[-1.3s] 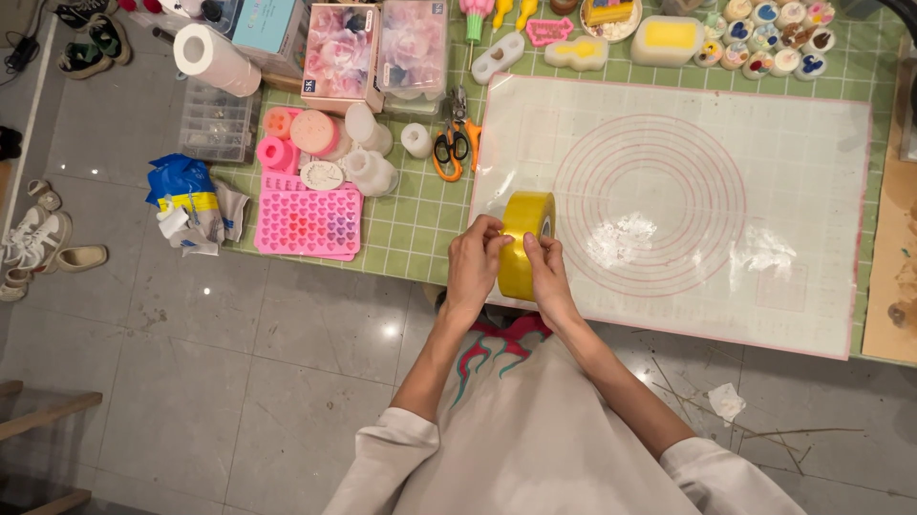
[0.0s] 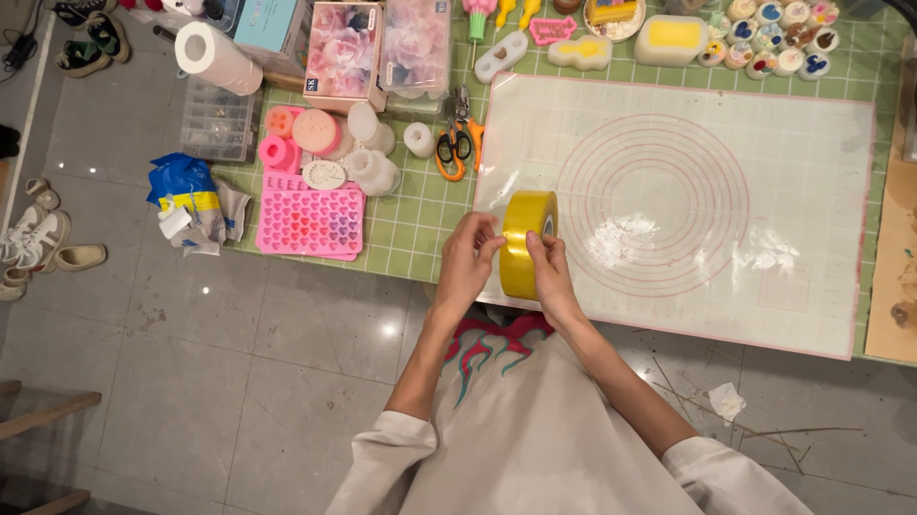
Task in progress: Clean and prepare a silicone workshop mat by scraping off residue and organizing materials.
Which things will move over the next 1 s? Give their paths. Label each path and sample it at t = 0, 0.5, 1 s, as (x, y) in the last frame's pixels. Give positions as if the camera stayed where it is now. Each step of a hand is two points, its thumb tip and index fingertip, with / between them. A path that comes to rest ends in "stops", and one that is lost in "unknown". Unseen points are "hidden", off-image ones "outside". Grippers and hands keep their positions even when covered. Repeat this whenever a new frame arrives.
roll of yellow tape: (529, 245) (531, 239) (558, 270)
left hand: (499, 241)/(494, 227) (521, 217)/(514, 214) (559, 203)/(559, 206)
right hand: (534, 236)/(531, 238) (509, 293)/(526, 253) (542, 286)/(547, 255)

